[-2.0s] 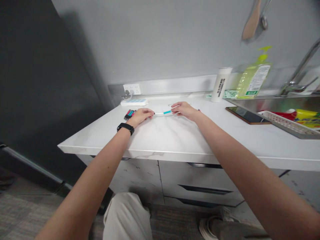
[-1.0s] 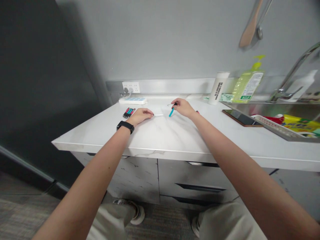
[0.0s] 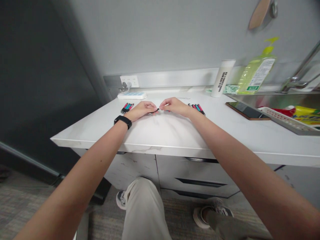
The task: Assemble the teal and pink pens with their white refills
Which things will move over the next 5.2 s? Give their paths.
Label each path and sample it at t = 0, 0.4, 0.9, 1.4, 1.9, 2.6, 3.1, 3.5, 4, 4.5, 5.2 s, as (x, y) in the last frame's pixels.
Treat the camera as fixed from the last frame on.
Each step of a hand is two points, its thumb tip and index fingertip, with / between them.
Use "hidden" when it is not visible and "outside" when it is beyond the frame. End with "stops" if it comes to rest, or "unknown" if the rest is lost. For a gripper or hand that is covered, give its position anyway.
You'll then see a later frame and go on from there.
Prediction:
black pen grip section: (156, 111) (154, 111) (146, 109) (150, 108) (151, 109) (150, 110) (148, 109) (152, 111) stops
white pen refill: (162, 104) (165, 101) (170, 100) (164, 102) (168, 99) (167, 113) hidden hidden hidden hidden hidden
left hand: (158, 110)/(157, 110) (158, 109)/(156, 111) (153, 113)/(150, 112) (157, 112)/(157, 112) (156, 113)/(156, 113) (153, 112)/(153, 111) (148, 112)/(150, 110) (155, 113)/(156, 113) (156, 114)/(156, 115) (154, 113)/(156, 112) (155, 112)/(156, 113)
right hand: (160, 108)/(160, 108) (163, 98)/(166, 100) (168, 100)/(169, 98) (163, 100)/(163, 100) (167, 97)/(166, 98) (165, 111)/(162, 107) (165, 110)/(163, 108) (171, 110)/(168, 108) (169, 112)/(168, 109) (171, 111)/(168, 112) (163, 112)/(160, 112)

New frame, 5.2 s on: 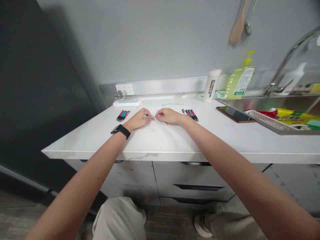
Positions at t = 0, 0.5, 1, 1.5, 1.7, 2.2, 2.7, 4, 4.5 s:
left hand: (150, 119)/(152, 120) (150, 120)/(152, 120) (149, 121)/(149, 118) (148, 120)/(148, 116) (148, 120)/(148, 116) (150, 120)/(149, 118) (149, 123)/(149, 117) (151, 122)/(145, 122) (150, 122)/(147, 119)
right hand: (159, 118)/(156, 119) (157, 120)/(155, 121) (157, 121)/(154, 123) (159, 117)/(157, 118) (159, 116)/(157, 117) (157, 116)/(155, 117) (154, 112)/(152, 114) (167, 118)/(164, 117) (160, 121)/(162, 120)

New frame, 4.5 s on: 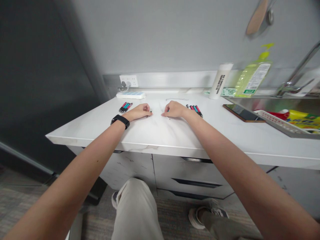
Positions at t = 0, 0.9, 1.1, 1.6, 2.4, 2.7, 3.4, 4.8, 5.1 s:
teal pen barrel: (166, 113) (166, 113) (166, 113) (166, 113) (166, 113) (166, 112) (158, 104) (167, 94) (167, 97)
white pen refill: hidden (158, 102) (160, 97) (160, 95) (156, 101) (155, 101) (153, 101) (157, 103) (157, 104)
right hand: (163, 115)/(165, 114) (164, 104)/(161, 102) (160, 99)/(158, 98) (158, 97)/(161, 95) (162, 96)/(161, 96) (168, 112)/(167, 111) (163, 103)/(164, 103) (166, 97)/(171, 96) (166, 99)/(171, 97)

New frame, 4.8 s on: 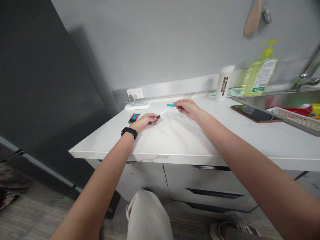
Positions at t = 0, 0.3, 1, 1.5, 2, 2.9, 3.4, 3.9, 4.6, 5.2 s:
teal pen barrel: (173, 105) (172, 108) (168, 113) (168, 108) (168, 106) (168, 111) stops
right hand: (172, 105)/(176, 104) (172, 107)/(176, 105) (169, 113)/(171, 108) (168, 109)/(171, 102) (168, 108)/(170, 102) (167, 112)/(171, 109) (166, 114)/(169, 110) (167, 115)/(170, 111) stops

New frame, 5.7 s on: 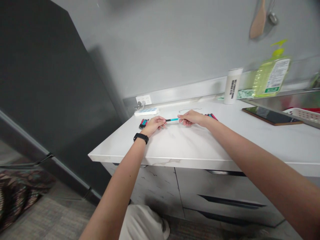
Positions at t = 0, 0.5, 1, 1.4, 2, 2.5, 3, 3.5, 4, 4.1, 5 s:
teal pen barrel: (176, 119) (174, 119) (178, 113) (185, 110) (189, 112) (187, 112) (186, 114) (192, 113) (194, 111) (194, 112) (200, 108)
black pen grip section: (168, 120) (166, 120) (169, 118) (184, 118) (193, 121) (191, 122) (191, 123) (197, 120) (198, 119) (197, 119) (199, 116)
right hand: (175, 117)/(179, 122) (176, 123)/(177, 120) (177, 115)/(179, 113) (182, 104)/(185, 103) (183, 105)/(184, 103) (182, 104)/(182, 102) (179, 105)/(179, 103) (183, 104)/(184, 104) (188, 105)/(188, 104) (188, 104)/(188, 104) (198, 107)/(199, 102)

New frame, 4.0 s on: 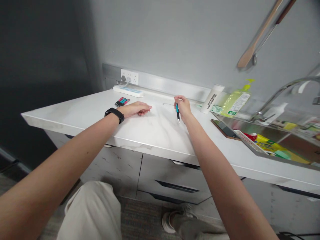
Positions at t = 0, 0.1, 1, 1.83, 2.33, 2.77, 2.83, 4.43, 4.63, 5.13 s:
teal pen barrel: (177, 108) (177, 108) (182, 108) (177, 116) stops
black pen grip section: (178, 116) (177, 116) (179, 114) (184, 122) (184, 122) (183, 123) (183, 123) (179, 122) stops
left hand: (152, 109)/(147, 113) (152, 109)/(147, 113) (151, 110)/(146, 113) (152, 110)/(147, 113) (153, 117)/(145, 117) stops
right hand: (175, 100)/(174, 99) (175, 99)/(175, 99) (181, 106)/(184, 101) (179, 116)/(178, 116) (180, 116)/(179, 115) unknown

